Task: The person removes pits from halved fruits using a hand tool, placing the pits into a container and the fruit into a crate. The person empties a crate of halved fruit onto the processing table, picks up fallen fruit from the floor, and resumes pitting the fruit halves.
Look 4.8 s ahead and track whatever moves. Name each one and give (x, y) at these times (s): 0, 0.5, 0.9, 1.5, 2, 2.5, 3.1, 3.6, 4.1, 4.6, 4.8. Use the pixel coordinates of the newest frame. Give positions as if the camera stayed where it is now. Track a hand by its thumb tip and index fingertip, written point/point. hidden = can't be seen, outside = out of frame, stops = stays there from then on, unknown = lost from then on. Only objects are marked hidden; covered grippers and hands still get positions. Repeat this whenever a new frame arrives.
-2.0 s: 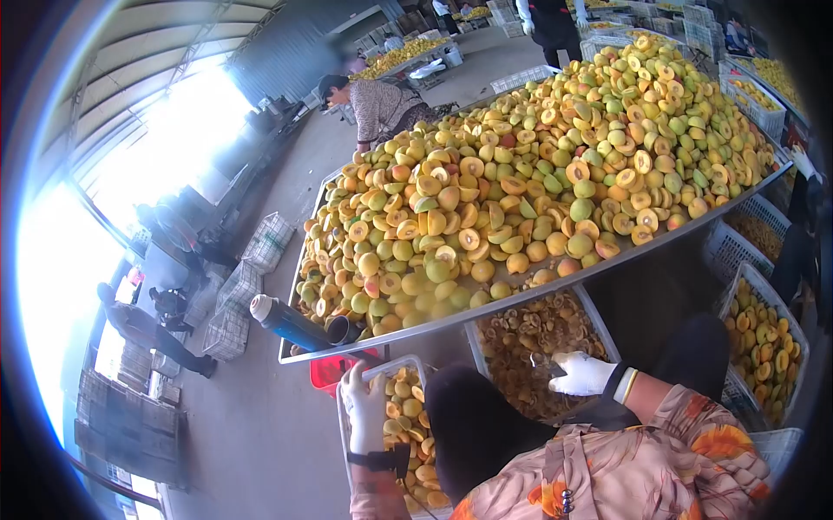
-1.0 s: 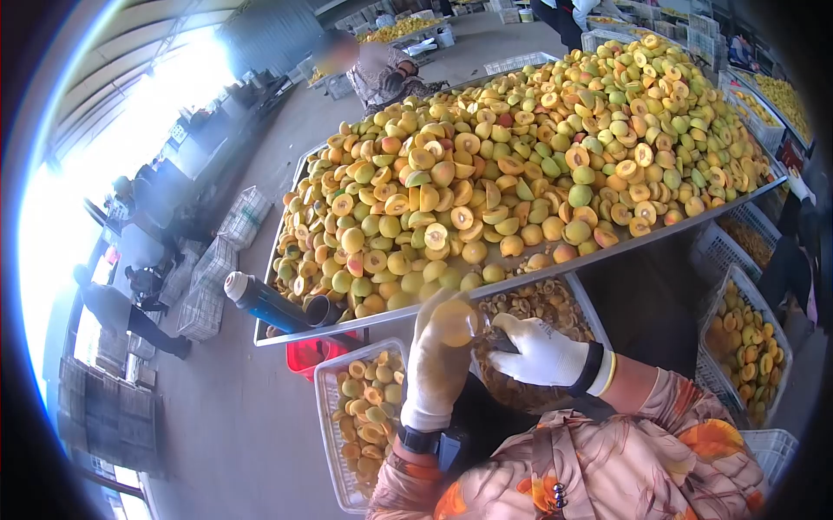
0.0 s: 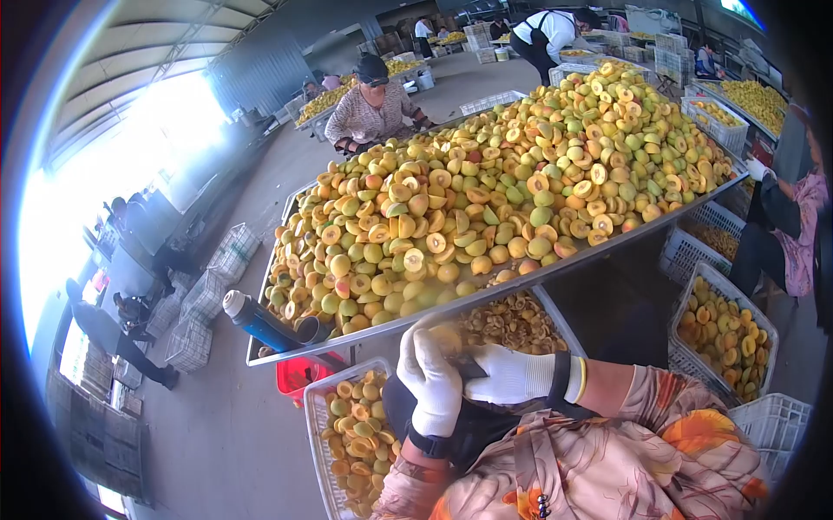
metal pitting tool with dark handle: (467, 365) (474, 348) (484, 318) (483, 327) (474, 346) (489, 329) (458, 283) hidden hidden hidden hidden
yellow peach half: (445, 338) (455, 321) (470, 291) (469, 288) (424, 349) (342, 408) hidden hidden hidden hidden hidden
left hand: (420, 331)/(436, 318) (438, 306)/(451, 301) (455, 275)/(479, 288) (460, 285)/(480, 299) (412, 344)/(435, 353) (363, 419)/(343, 410) (385, 440)/(371, 431) (374, 424)/(357, 420) (398, 219)/(379, 197) (391, 247)/(386, 229) (390, 247)/(383, 230)
right hand: (465, 388)/(453, 371) (469, 367)/(454, 355) (481, 329)/(467, 326) (478, 325)/(481, 334) (467, 350)/(473, 359) (483, 341)/(490, 334) (465, 282)/(461, 273) (513, 270)/(512, 266) (407, 230)/(397, 205) (419, 251)/(413, 231) (417, 252)/(411, 232)

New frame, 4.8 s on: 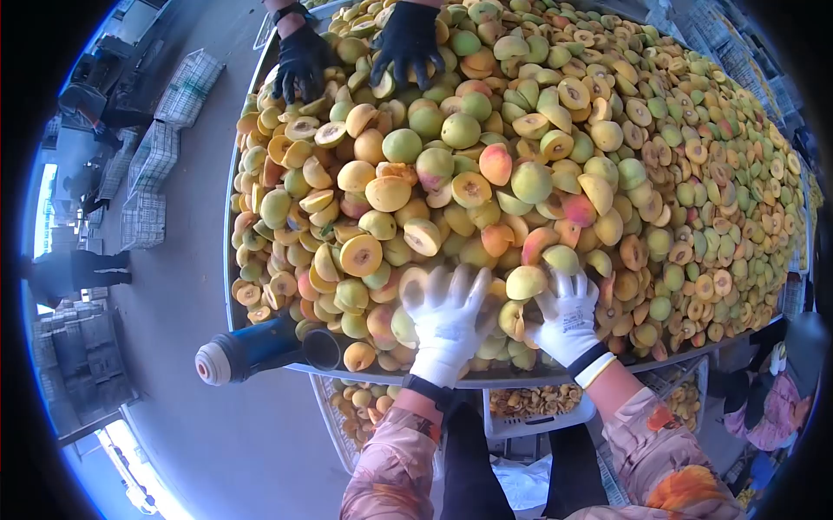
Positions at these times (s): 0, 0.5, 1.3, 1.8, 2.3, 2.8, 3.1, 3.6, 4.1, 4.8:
left hand: (491, 309)/(487, 272) (388, 248)/(364, 204) (463, 296)/(466, 270) (575, 386)/(586, 357) (587, 367)/(609, 356) (586, 378)/(611, 366) (588, 387)/(613, 364) (563, 407)/(572, 381) (534, 403)/(549, 378) outside
right hand: (527, 324)/(529, 285) (495, 303)/(491, 261) (482, 304)/(480, 270) (594, 234)/(584, 208) (655, 276)/(663, 255) (652, 247)/(652, 219) (659, 232)/(659, 194) (579, 182)/(582, 159) (634, 300)/(637, 276) (671, 346)/(662, 320)

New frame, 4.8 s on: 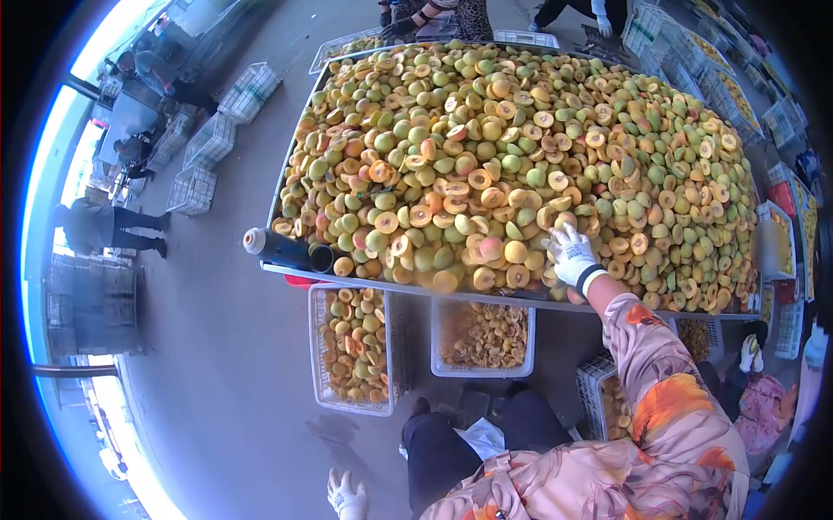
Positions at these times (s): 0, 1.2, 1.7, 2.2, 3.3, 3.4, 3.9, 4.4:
white plastic crate with green stripe: (349, 49) (349, 49) (349, 49) (349, 49) (349, 57) (355, 56) (346, 48) (314, 28)
left hand: (363, 484)/(348, 473) (213, 459)/(221, 467) unknown
right hand: (557, 263)/(546, 243) (243, 392)/(251, 381) unknown

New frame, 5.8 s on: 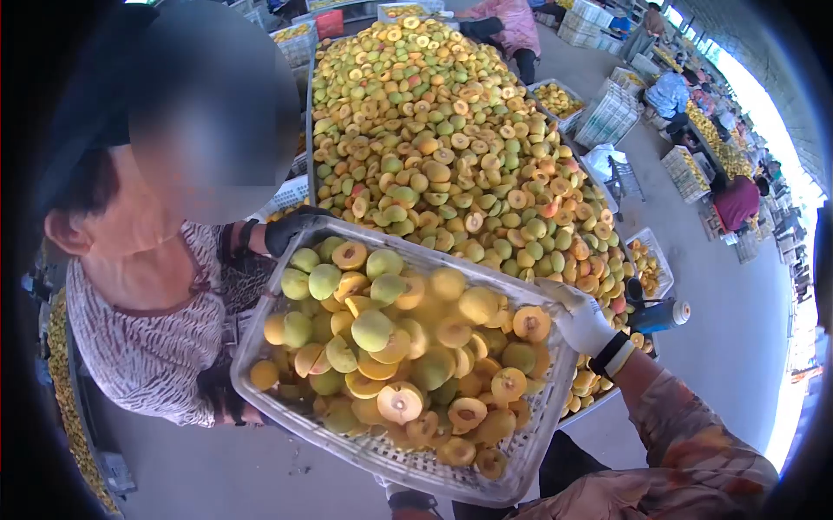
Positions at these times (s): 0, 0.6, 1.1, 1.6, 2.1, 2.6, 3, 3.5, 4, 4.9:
white plastic crate with green stripe: (410, 357) (489, 217) (523, 204) (585, 215) (604, 247) (659, 254) (698, 233) (678, 209) (606, 425) outside
left hand: (378, 452)/(390, 440) (516, 275)/(483, 271) (535, 251)/(508, 232) (595, 210)/(571, 187) (629, 274)/(598, 247) (718, 247)/(694, 226) (772, 234)/(747, 199) (757, 270)/(729, 219) outside outside
right hand: (552, 306)/(543, 282) (598, 188)/(574, 199) (614, 198)/(589, 197) (629, 292)/(603, 295) (628, 315)/(612, 324) (665, 325)/(646, 333) (715, 313)/(695, 327) (705, 331)/(682, 331) (664, 519)/(635, 514) outside

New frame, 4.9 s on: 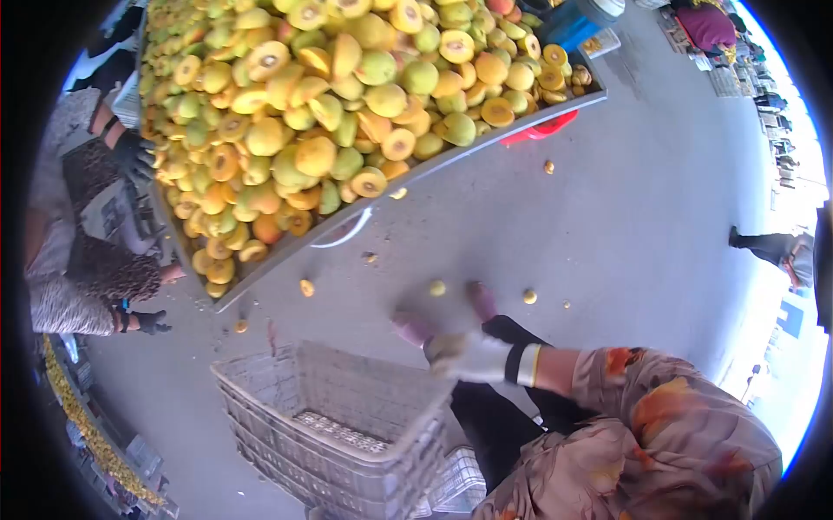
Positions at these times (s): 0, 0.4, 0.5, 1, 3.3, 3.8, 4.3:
white plastic crate with green stripe: (336, 422) (349, 379) (349, 379) (362, 379) (313, 339) stops
small yellow peach half: (530, 296) (530, 296) (530, 296) (460, 273) hidden hidden hidden
left hand: (325, 510)/(322, 500) (356, 465)/(360, 460) (354, 451)/(359, 447) (321, 388)/(317, 391) unknown
right hand: (449, 374)/(443, 365) (552, 292)/(564, 284) (542, 296)/(553, 290) (463, 279)/(459, 270) unknown

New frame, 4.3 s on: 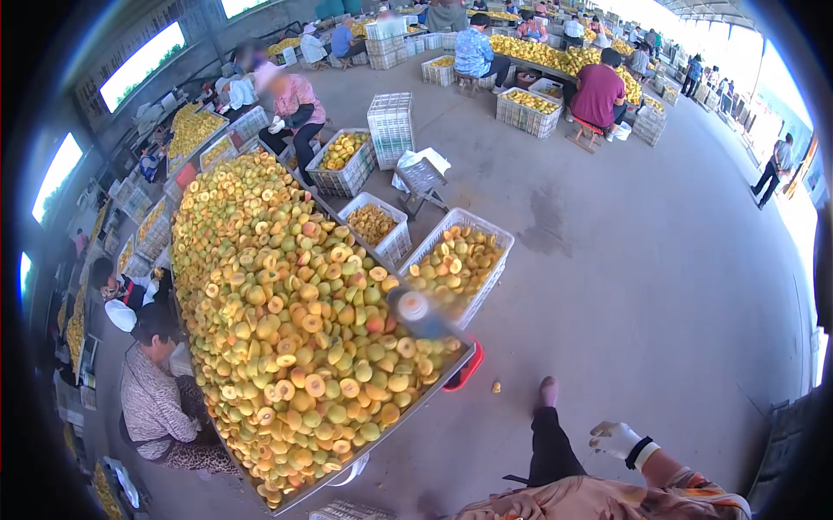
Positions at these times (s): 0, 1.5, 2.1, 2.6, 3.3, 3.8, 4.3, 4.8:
metal pitting tool with dark handle: hidden hidden hidden hidden hidden hidden (324, 192) (367, 157)
large yellow peach half: hidden hidden hidden hidden hidden (326, 209) (339, 209) (364, 161)
left hand: outside/(380, 518) (505, 189)/(513, 203) (489, 192)/(492, 205) (353, 215)/(353, 222) (335, 223)/(333, 230) (326, 204)/(323, 217) (337, 213)/(331, 216) (364, 158)/(355, 167)
right hand: (591, 445)/(593, 437) (520, 109)/(522, 113) (427, 108)/(424, 109) (363, 127)/(363, 125) (315, 199)/(309, 204) (323, 205)/(314, 207) (327, 187)/(322, 190) (372, 157)/(365, 156)

